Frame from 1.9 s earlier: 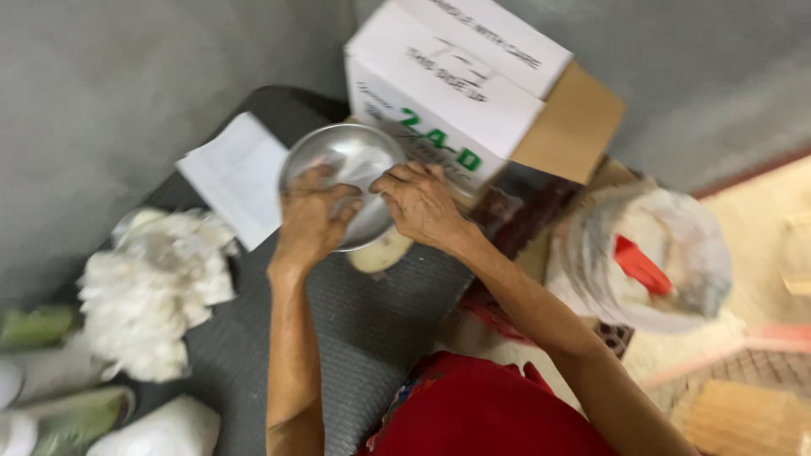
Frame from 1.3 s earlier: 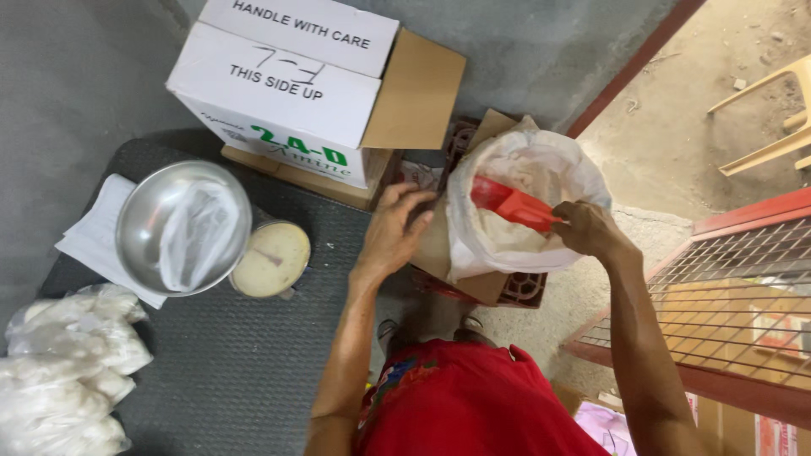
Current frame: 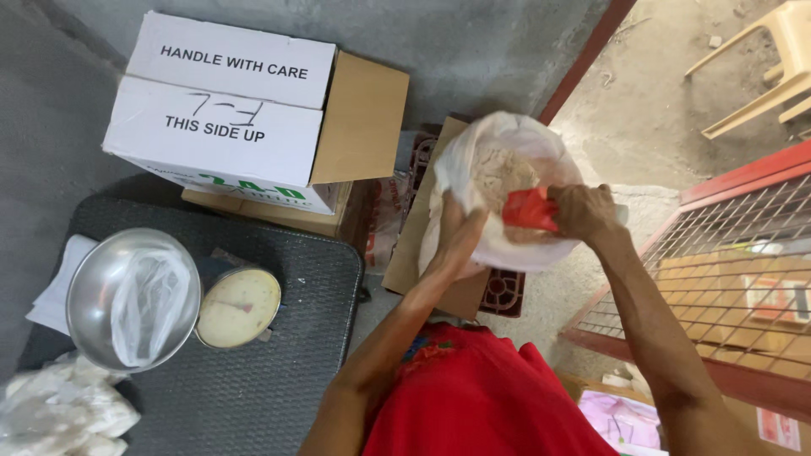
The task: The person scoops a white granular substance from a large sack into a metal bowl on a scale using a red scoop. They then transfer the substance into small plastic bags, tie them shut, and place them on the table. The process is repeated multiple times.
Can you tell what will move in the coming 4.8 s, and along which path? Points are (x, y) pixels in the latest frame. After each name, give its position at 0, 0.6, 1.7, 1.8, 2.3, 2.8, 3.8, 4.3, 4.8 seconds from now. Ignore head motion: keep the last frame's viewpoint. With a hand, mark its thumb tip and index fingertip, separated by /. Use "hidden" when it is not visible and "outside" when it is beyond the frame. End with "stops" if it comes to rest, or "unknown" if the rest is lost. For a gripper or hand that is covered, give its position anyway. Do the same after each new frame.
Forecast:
red plastic scoop: (532, 210) (522, 230) (514, 228) (505, 225) (506, 218) (507, 212) (501, 219) (515, 211) (515, 204)
large white sack: (504, 194) (494, 212) (506, 209) (505, 210) (504, 207) (512, 207) (488, 204) (481, 207) (487, 197)
left hand: (482, 217)/(468, 185) (439, 283)/(425, 236) (438, 268)/(428, 253) (435, 270)/(426, 253) (419, 240)/(401, 227) (461, 244)/(449, 197) (416, 227)/(405, 195) (414, 233)/(394, 204) (440, 236)/(418, 230)
right hand: (552, 215)/(554, 208) (542, 229)/(535, 222) (519, 234)/(519, 225) (511, 233)/(514, 225) (519, 228)/(523, 220) (527, 223)/(531, 213) (527, 235)/(531, 225) (542, 230)/(547, 222) (544, 222)/(551, 210)

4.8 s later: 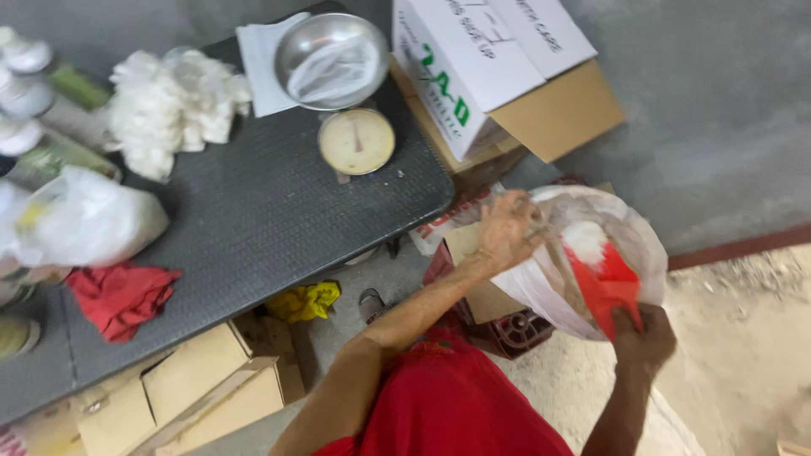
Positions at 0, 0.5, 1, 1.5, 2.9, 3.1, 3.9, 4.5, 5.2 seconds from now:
red plastic scoop: (606, 281) (621, 261) (527, 180) (405, 99) (309, 26) (300, 27) (319, 32) (414, 58) (609, 282)
small clear plastic bag: (333, 70) (333, 70) (333, 70) (328, 73) (327, 76) (329, 75) (330, 75) (316, 51) (322, 61)
left hand: (542, 238)/(533, 218) (507, 230)/(507, 198) (380, 147)/(379, 122) (307, 83)/(299, 61) (299, 45)/(304, 44) (295, 44)/(302, 41) (299, 52)/(300, 33) (274, 36)/(261, 11) (524, 250)/(508, 211)
right hand: (618, 311)/(632, 308) (634, 295)/(647, 292) (551, 204)/(561, 200) (429, 109)/(433, 101) (322, 6)/(309, 9) (315, 12)/(306, 15) (337, 15)/(320, 13) (442, 79)/(452, 71) (628, 306)/(628, 300)

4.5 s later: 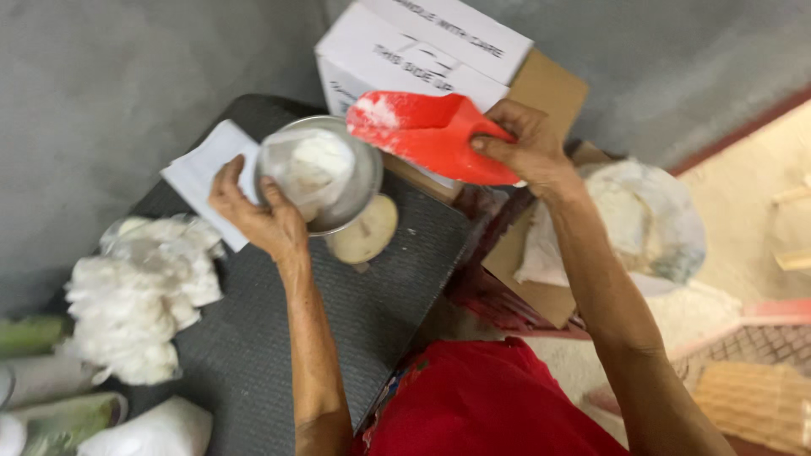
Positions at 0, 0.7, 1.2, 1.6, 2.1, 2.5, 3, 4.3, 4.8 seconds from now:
red plastic scoop: (433, 136) (666, 238) (628, 250) (596, 238) (650, 244) (651, 239) (628, 249) (640, 293) (717, 264)
large white sack: (621, 228) (604, 228) (616, 238) (619, 232) (618, 236) (619, 230) (610, 220) (600, 228) (607, 229)
left hand: (268, 180)/(242, 162) (590, 252)/(551, 221) (591, 273)/(558, 230) (595, 268)/(559, 224) (592, 265)/(558, 228) (593, 259)/(554, 225) (576, 253)/(558, 233) (579, 276)/(577, 271) (608, 266)/(603, 265)
right hand: (476, 145)/(481, 132) (697, 252)/(693, 246) (651, 259)/(646, 246) (614, 247)/(609, 230) (677, 265)/(681, 256) (678, 265)/(686, 254) (653, 273)/(660, 262) (654, 321)/(659, 317) (724, 296)/(740, 297)

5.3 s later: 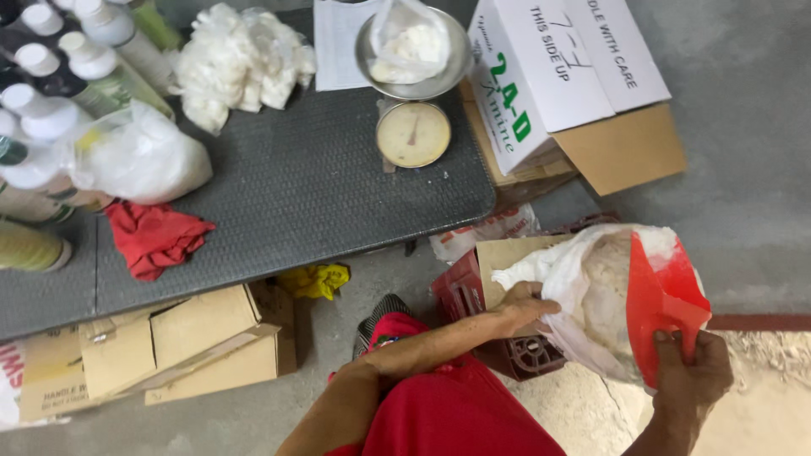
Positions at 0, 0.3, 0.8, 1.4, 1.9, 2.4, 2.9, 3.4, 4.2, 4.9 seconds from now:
red plastic scoop: (663, 301) (624, 241) (510, 92) outside (432, 3) (460, 16) (643, 262) (617, 326) (608, 304) (626, 294)
left hand: (553, 305)/(550, 294) (516, 279)/(523, 265) (375, 65)/(371, 48) (388, 2)/(394, 5) (387, 6)/(396, 4) (379, 8)/outside (473, 125)/(469, 101) (551, 288)/(545, 251) (561, 281)/(555, 248) (563, 273)/(552, 244)
right hand: (658, 333)/(674, 335) (640, 270)/(655, 266) (536, 106)/(547, 94) (451, 5)/(438, 1) (452, 10)/(444, 4) (484, 41)/(490, 20) (670, 292)/(689, 288) (635, 345)/(633, 336) (618, 324)/(628, 317) (636, 324)/(646, 321)

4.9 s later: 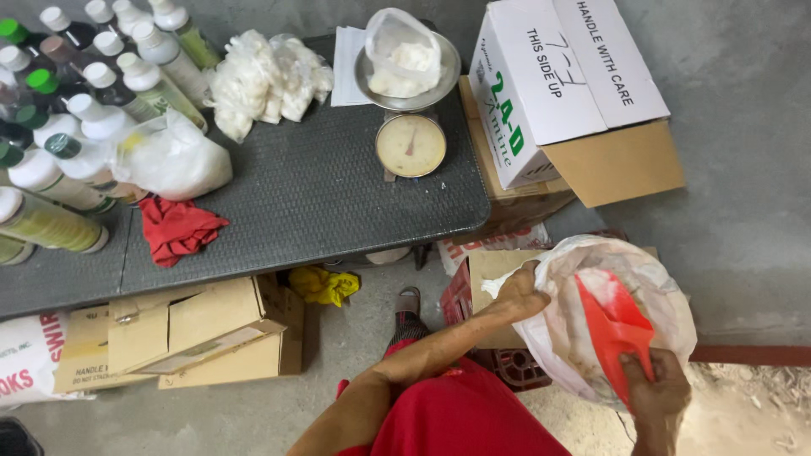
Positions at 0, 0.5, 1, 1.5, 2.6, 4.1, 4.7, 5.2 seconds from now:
red plastic scoop: (617, 326) (650, 334) (595, 242) (465, 77) (446, 48) (596, 313) stops
large white sack: (602, 319) (611, 325) (580, 309) stops
left hand: (546, 296)/(539, 267) (550, 298)/(537, 265) (472, 228)/(470, 204) (367, 53)/(354, 43) (376, 37)/(380, 25) (630, 337)/(638, 325) (560, 302)/(574, 278) (401, 160)/(402, 139)
right hand: (625, 358)/(636, 357) (662, 368)/(675, 367) (617, 259)/(627, 256) (470, 70)/(484, 59) (444, 45)/(455, 32) (622, 311)/(617, 283) (620, 278)/(622, 267) (496, 139)/(502, 126)

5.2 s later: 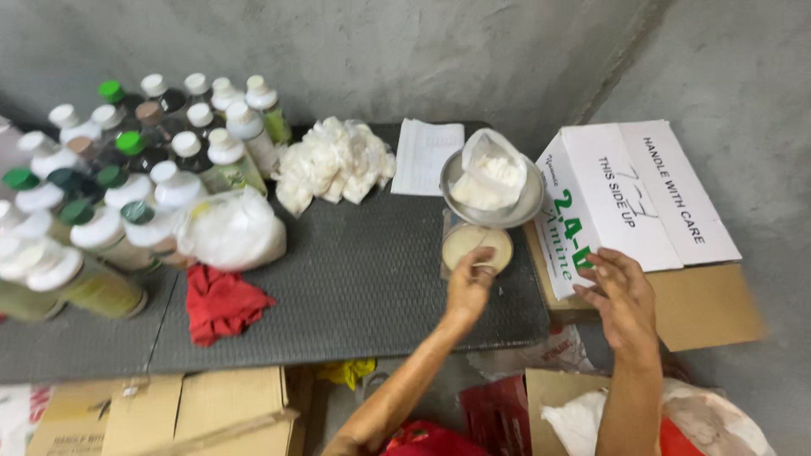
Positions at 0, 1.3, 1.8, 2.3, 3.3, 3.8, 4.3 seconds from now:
small clear plastic bag: (489, 172) (477, 132) (376, 257) (370, 253) (389, 256) (369, 278) (358, 276)
left hand: (489, 269)/(492, 249) (439, 111)/(445, 110) (354, 231)/(356, 231) (338, 229)/(343, 229) (375, 255)/(385, 239) (377, 294)/(370, 253) (390, 275)/(390, 253)
right hand: (601, 269)/(604, 253) (513, 112)/(513, 110) (404, 245)/(405, 243) (411, 227)/(413, 222) (368, 277)/(375, 263) (368, 268)/(371, 257) (345, 285)/(337, 266)

